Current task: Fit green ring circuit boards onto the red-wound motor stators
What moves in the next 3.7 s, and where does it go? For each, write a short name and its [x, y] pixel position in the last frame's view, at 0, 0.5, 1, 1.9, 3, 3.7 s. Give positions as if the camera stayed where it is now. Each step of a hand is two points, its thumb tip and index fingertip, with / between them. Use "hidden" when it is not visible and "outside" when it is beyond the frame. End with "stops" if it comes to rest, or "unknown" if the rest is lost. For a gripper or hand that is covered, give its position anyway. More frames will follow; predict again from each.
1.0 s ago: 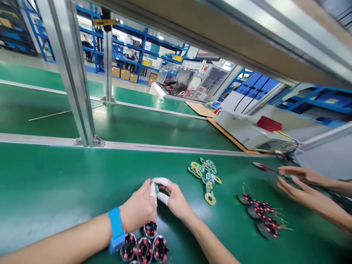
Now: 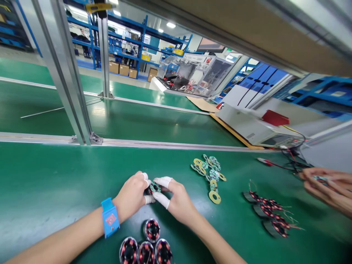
motor stator with green ring board: [153, 188] [154, 188] [157, 190] [153, 190] [126, 129] [110, 132]
red-wound motor stator: [152, 230] [152, 230] [152, 230] [152, 230] [152, 230] [153, 191]
left hand: [153, 198]/[149, 192] [151, 196]/[150, 192] [154, 197]/[152, 200] [158, 202]/[156, 182] [132, 135]/[128, 135] [145, 200]/[158, 174]
right hand: [155, 193]/[151, 184] [154, 193]/[153, 185] [157, 198]/[154, 183] [159, 184]/[161, 185] [161, 216]/[153, 211] [155, 200]/[152, 179]

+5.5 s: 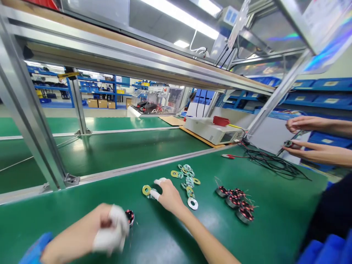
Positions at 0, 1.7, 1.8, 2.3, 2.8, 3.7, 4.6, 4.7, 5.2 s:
green ring circuit board: hidden [144, 202] [145, 200] [140, 204] [139, 203] [130, 217] stops
left hand: [128, 203]/[127, 208] [133, 218]/[128, 209] [133, 223]/[129, 214] [135, 231]/[126, 219] [136, 234]/[125, 220] [136, 224]/[124, 222] [137, 222]/[125, 221] [137, 223]/[125, 221] [133, 226]/[125, 222]
right hand: [153, 190]/[153, 183] [141, 209]/[144, 197] [144, 207]/[144, 197] [139, 211]/[139, 206] [136, 212]/[138, 206] [130, 224]/[128, 212] [131, 222]/[129, 209] [130, 222]/[128, 210] [131, 223]/[125, 211]

